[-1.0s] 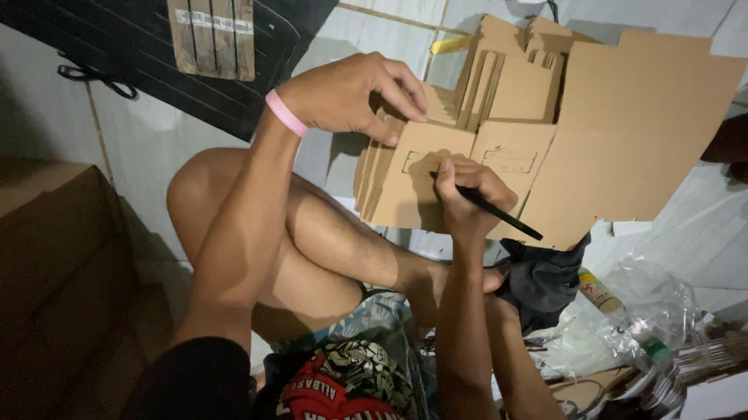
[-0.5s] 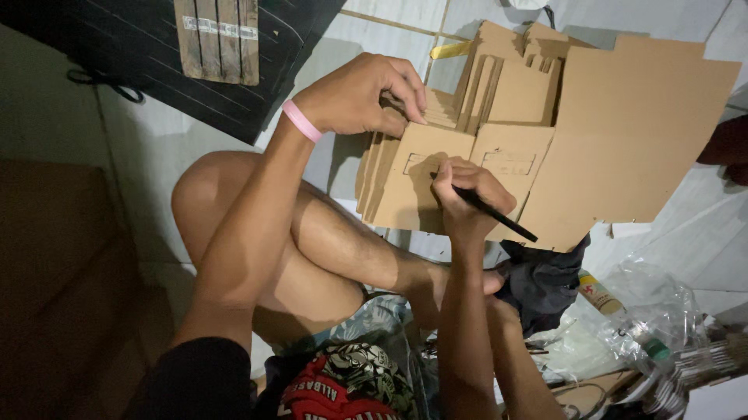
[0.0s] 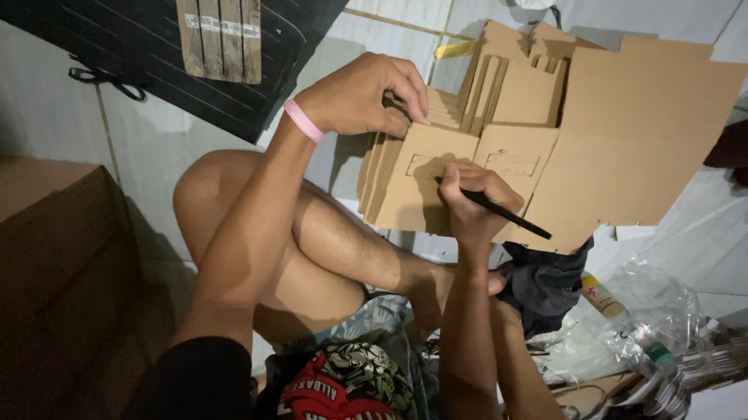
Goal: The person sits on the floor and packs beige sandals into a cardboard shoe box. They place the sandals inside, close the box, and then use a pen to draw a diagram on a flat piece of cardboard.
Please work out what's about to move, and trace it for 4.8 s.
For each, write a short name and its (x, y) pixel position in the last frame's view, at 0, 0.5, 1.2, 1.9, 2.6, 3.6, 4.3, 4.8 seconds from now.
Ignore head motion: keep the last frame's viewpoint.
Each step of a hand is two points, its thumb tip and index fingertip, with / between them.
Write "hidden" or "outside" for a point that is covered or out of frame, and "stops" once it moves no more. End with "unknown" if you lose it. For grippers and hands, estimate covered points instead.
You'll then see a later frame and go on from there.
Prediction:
black pen: (496, 209) (492, 209) (496, 210) (501, 219) (507, 220) (577, 259) (600, 203) (621, 214)
flat cardboard box blanks: (610, 145) (610, 145) (610, 145) (610, 145) (610, 145) (610, 145) (551, 144) (542, 144)
flat cardboard box blank: (434, 180) (432, 178) (431, 177) (431, 178) (432, 179) (464, 185) hidden hidden
left hand: (402, 135)/(419, 125) (403, 136)/(419, 123) (403, 134)/(419, 122) (402, 134)/(418, 122) (399, 134)/(417, 122) (454, 130)/(466, 124) (421, 102)/(423, 95) (432, 127)/(435, 92)
right hand: (450, 167)/(455, 186) (448, 167)/(457, 186) (453, 170)/(458, 188) (463, 173)/(466, 188) (466, 173)/(469, 192) (587, 220)/(580, 212) (589, 201)/(610, 197) (600, 200)/(618, 198)

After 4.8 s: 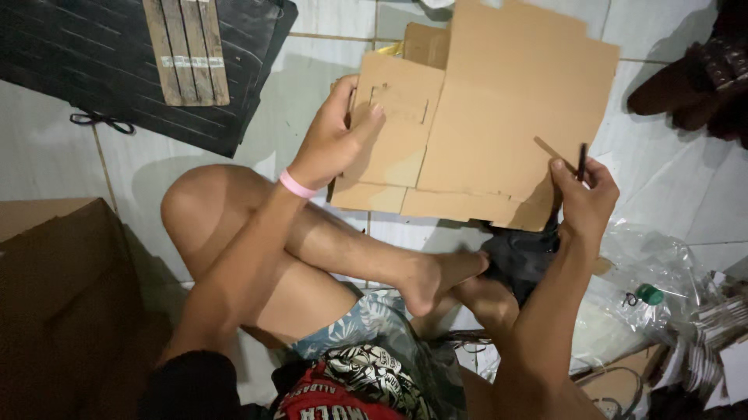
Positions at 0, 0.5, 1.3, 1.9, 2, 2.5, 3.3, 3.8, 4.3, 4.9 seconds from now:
black pen: (581, 173) (626, 199) (548, 192) (516, 180) (505, 183) (448, 176) (441, 173) (448, 174) stops
flat cardboard box blanks: (485, 117) (514, 109) (564, 123) stops
flat cardboard box blank: hidden hidden (426, 143) (442, 133) (435, 133) (427, 133) (429, 127) stops
left hand: (380, 112)/(378, 85) (395, 106)/(387, 61) (337, 145)/(369, 97) (369, 133)/(395, 116) (373, 133)/(398, 109) (380, 137)/(392, 117) (375, 144)/(392, 123) stops
right hand: (558, 163)/(575, 159) (587, 162)/(604, 158) (585, 190)/(507, 162) (471, 159)/(485, 158) (464, 158)/(479, 159) (401, 143)/(410, 157) (397, 141)/(403, 151) (400, 144)/(408, 154) (404, 146)/(410, 151) (406, 144)/(411, 150)

